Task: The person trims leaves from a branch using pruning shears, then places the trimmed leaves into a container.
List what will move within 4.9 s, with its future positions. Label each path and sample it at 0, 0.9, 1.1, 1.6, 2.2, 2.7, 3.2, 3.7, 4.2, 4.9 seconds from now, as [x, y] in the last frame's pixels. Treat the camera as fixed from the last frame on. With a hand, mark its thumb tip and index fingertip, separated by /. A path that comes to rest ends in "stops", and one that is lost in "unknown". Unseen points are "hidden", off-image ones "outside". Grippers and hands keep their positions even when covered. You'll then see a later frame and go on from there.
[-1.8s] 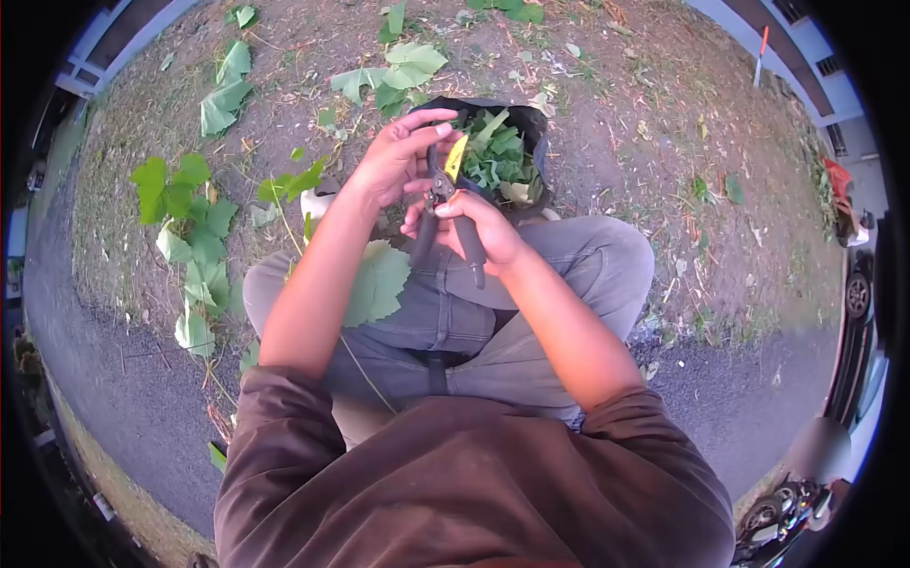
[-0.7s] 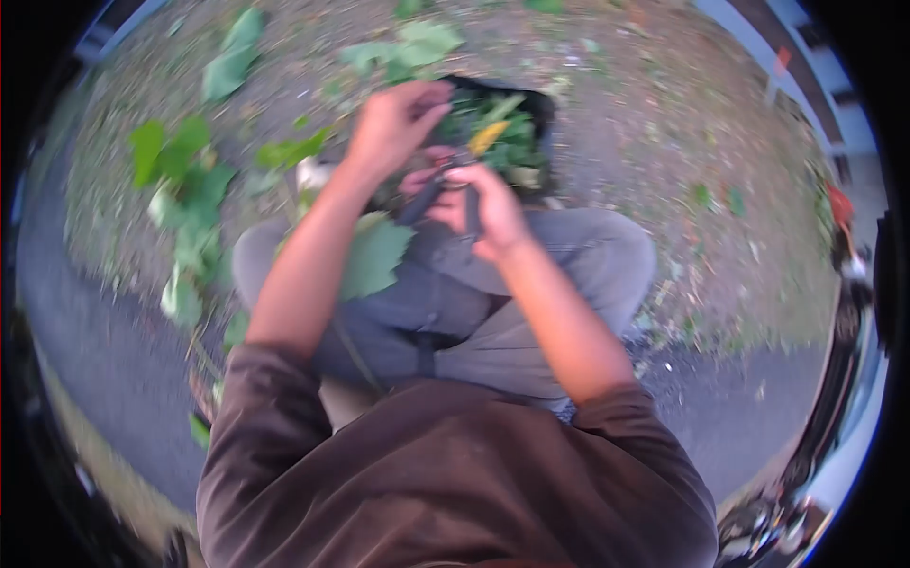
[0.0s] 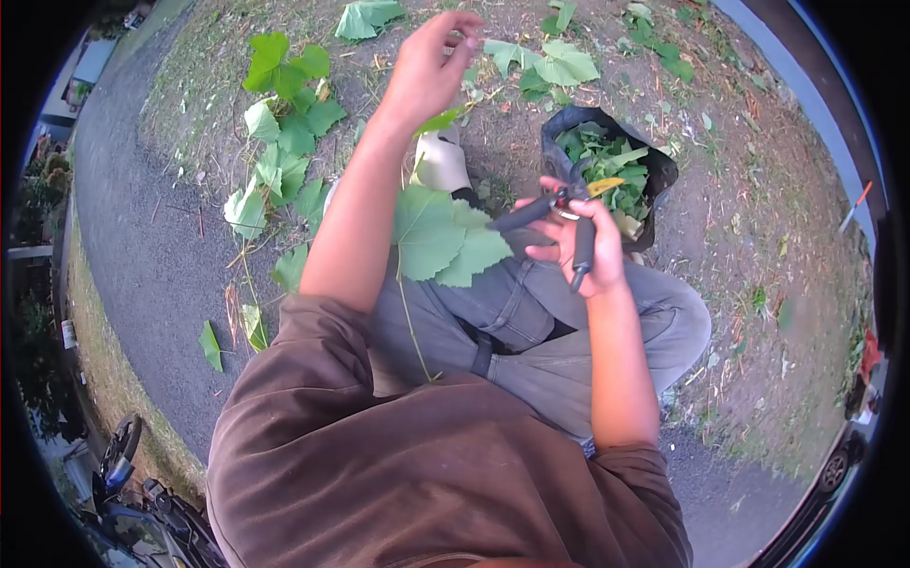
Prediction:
pruning shears with yellow blade: [569, 199] [602, 185] [595, 186] [538, 225] [535, 218] [531, 206] [542, 217] [579, 204] [606, 207] [579, 204]
thin leafy vine sprig: [438, 125] [424, 126] [446, 138] [492, 126] [566, 130] [568, 140] [522, 149] [471, 84] outside [539, 74]
long vine branch with large leaves: [438, 241] [430, 240] [438, 242] [457, 245] [480, 253] [480, 265] [276, 302] stops
left hand: [479, 35]/[478, 31] [406, 138]/[381, 147] [434, 148]/[436, 128] [468, 156]/[488, 146] [532, 166]/[557, 155] [526, 181]/[558, 170] [522, 166]/[544, 161] [434, 41]/[439, 35] unknown
right hand: [578, 200]/[544, 179] [597, 203]/[588, 152] [590, 211]/[580, 154] [532, 244]/[524, 207] [527, 257]/[524, 228] [529, 245]/[519, 219] [533, 239]/[519, 234] [575, 215]/[548, 199] [601, 220]/[570, 193] [570, 213]/[554, 191]

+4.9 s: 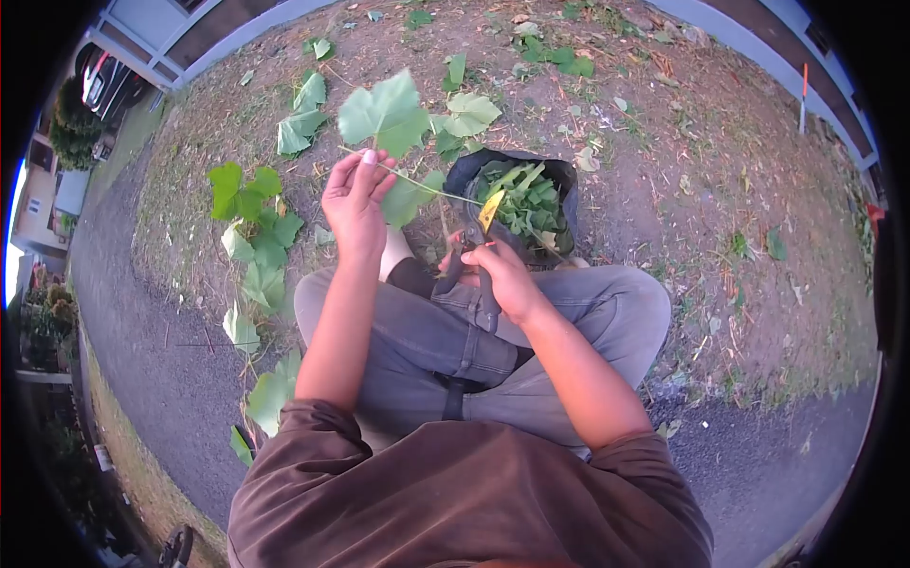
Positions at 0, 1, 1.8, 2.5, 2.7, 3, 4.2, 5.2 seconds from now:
pruning shears with yellow blade: [475, 241] [497, 224] [496, 225] [487, 227] [499, 223] [510, 223] [483, 231] [487, 230]
thin leafy vine sprig: [395, 153] [384, 160] [387, 161] [394, 164] [399, 166] [402, 166] [411, 166] [440, 172]
left hand: [367, 157]/[365, 152] [332, 153]/[331, 151] [343, 153]/[342, 151] [353, 153]/[352, 150] [362, 153]/[361, 150] [367, 155]/[365, 151] [375, 157]/[374, 154] [429, 167]/[430, 163]
right hand: [466, 252]/[452, 239] [495, 224]/[474, 225] [491, 230]/[474, 227] [481, 235]/[467, 229] [488, 229]/[478, 226] [495, 224]/[490, 232] [470, 233]/[465, 237] [468, 237]/[467, 234]

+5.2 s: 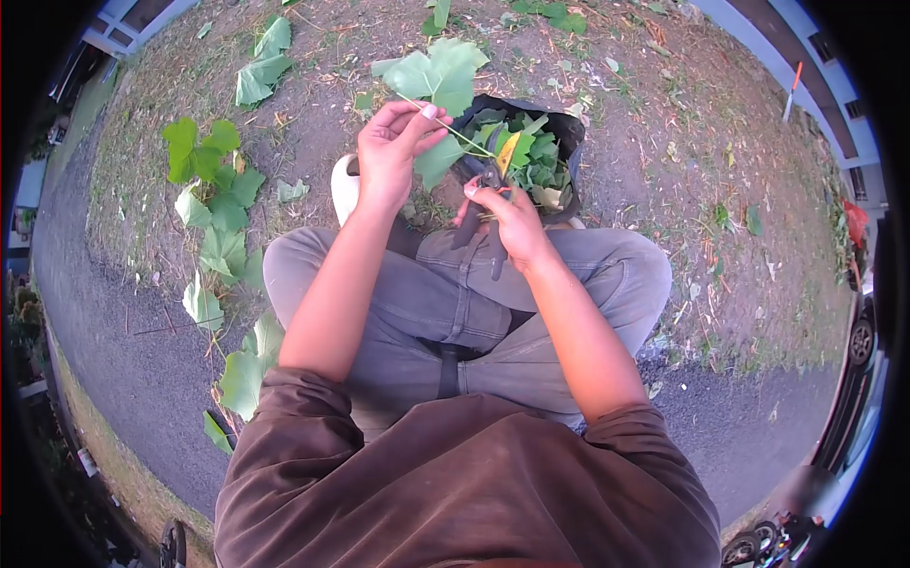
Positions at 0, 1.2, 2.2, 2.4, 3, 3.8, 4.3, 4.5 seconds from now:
pruning shears with yellow blade: [491, 185] [505, 191] [522, 179] [529, 174] [498, 180] [497, 176] [518, 171] [517, 170]
thin leafy vine sprig: [441, 116] [462, 107] [468, 115] [461, 113] [449, 109] [447, 109] [457, 115] [450, 108]
left hand: [430, 110]/[428, 106] [432, 115]/[435, 108] [441, 120]/[442, 111] [441, 118]/[440, 110] [431, 113]/[431, 106] [436, 115]/[435, 109] [448, 123]/[448, 117] [448, 121]/[446, 114]
right hand: [470, 191]/[467, 188] [515, 204]/[471, 186] [523, 171]/[491, 178] [531, 159]/[501, 171] [505, 174]/[466, 186] [499, 168]/[470, 182] [520, 162]/[489, 173] [516, 164]/[490, 179]

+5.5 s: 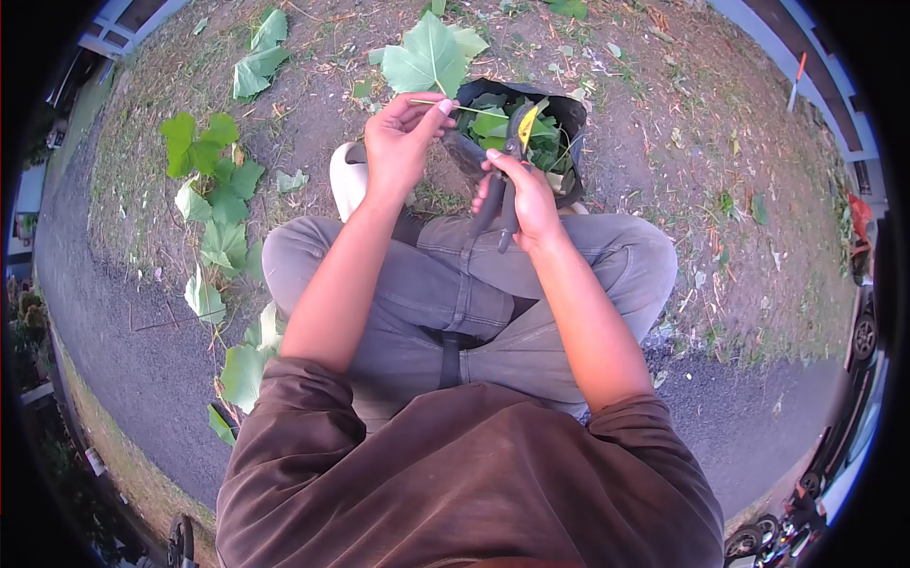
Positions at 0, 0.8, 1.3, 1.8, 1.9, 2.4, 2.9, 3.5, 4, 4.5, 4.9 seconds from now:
pruning shears with yellow blade: [510, 159] [600, 203] [597, 192] [567, 165] [557, 175] [500, 167] [512, 156] [505, 163] [517, 156] [512, 162] [505, 164]
thin leafy vine sprig: [441, 82] [424, 78] [393, 70] [389, 67] [389, 68] [409, 73] [454, 97] [450, 98] [454, 101] [463, 107] [459, 107]
left hand: [446, 107]/[445, 98] [441, 94]/[450, 88] [409, 89]/[420, 83] [405, 86]/[416, 78] [409, 85]/[420, 78] [426, 92]/[431, 82] [461, 131]/[466, 118] [452, 121]/[461, 108] [468, 128]/[478, 117] [477, 139]/[485, 126] [473, 138]/[480, 125]
right hand: [495, 154]/[480, 165] [577, 213]/[591, 213] [585, 193]/[612, 212] [553, 174]/[572, 190] [544, 173]/[554, 192] [494, 180]/[469, 164] [501, 160]/[479, 156] [498, 165]/[475, 162] [502, 158]/[487, 164] [492, 164]/[485, 173] [485, 165]/[478, 169]

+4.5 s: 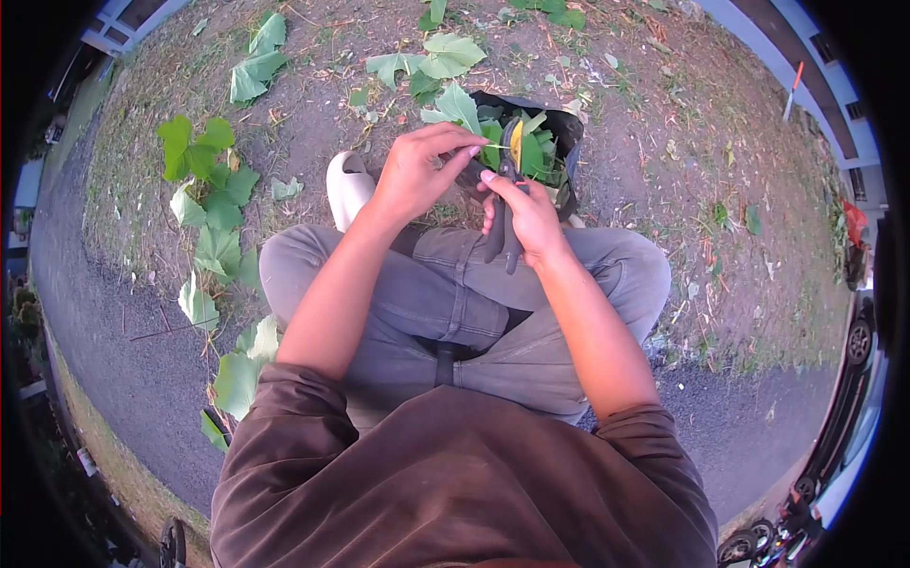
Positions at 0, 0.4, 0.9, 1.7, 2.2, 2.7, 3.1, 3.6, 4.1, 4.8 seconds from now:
pruning shears with yellow blade: [508, 176] [501, 179] [502, 178] [506, 176] [511, 175] [495, 190] [498, 187] [507, 180] stops
thin leafy vine sprig: [461, 121] [456, 121] [465, 116] [463, 111] [416, 144] [451, 179] [462, 182] [469, 185] [473, 186] [417, 142]
left hand: [473, 154]/[482, 140] [469, 153]/[477, 139] [478, 166]/[484, 154] [471, 144]/[478, 130] [388, 95]/[391, 86] [453, 132]/[459, 126] [472, 147]/[471, 141] [491, 171]/[488, 154] [488, 173]/[488, 159] [420, 117]/[419, 100]
right hand: [488, 179]/[481, 187] [481, 180]/[474, 183] [485, 180]/[475, 186] [492, 173]/[477, 179] [504, 172]/[477, 174] [479, 197]/[474, 195] [481, 192]/[474, 192] [488, 187]/[484, 180] [490, 183]/[487, 176] [494, 173]/[482, 188]

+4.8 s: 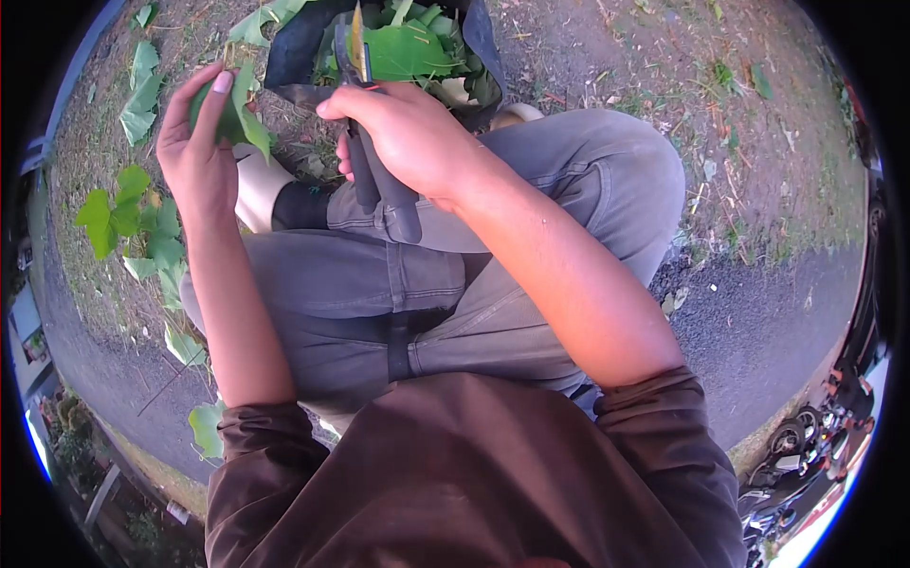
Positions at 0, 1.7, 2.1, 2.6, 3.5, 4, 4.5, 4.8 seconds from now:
pruning shears with yellow blade: [363, 106] [400, 220] [335, 127] [352, 122] [368, 103] [371, 146] [358, 132] [362, 130]
thin leafy vine sprig: [239, 114] [339, 161] [207, 140] [285, 139] [319, 102] [307, 101] [307, 114] [309, 114]
left hand: [223, 86]/[219, 67] [329, 130]/[331, 109] [203, 102]/[199, 91] [276, 104]/[273, 93] [300, 87]/[300, 71] [283, 84]/[287, 64] [292, 94]/[296, 76] [294, 98]/[292, 82]
right hand: [327, 105]/[331, 129] [323, 152]/[324, 146] [310, 151]/[314, 152] [323, 142]/[326, 143] [338, 116]/[341, 125] [333, 128]/[342, 127] [324, 138]/[334, 134] [322, 142]/[338, 135]

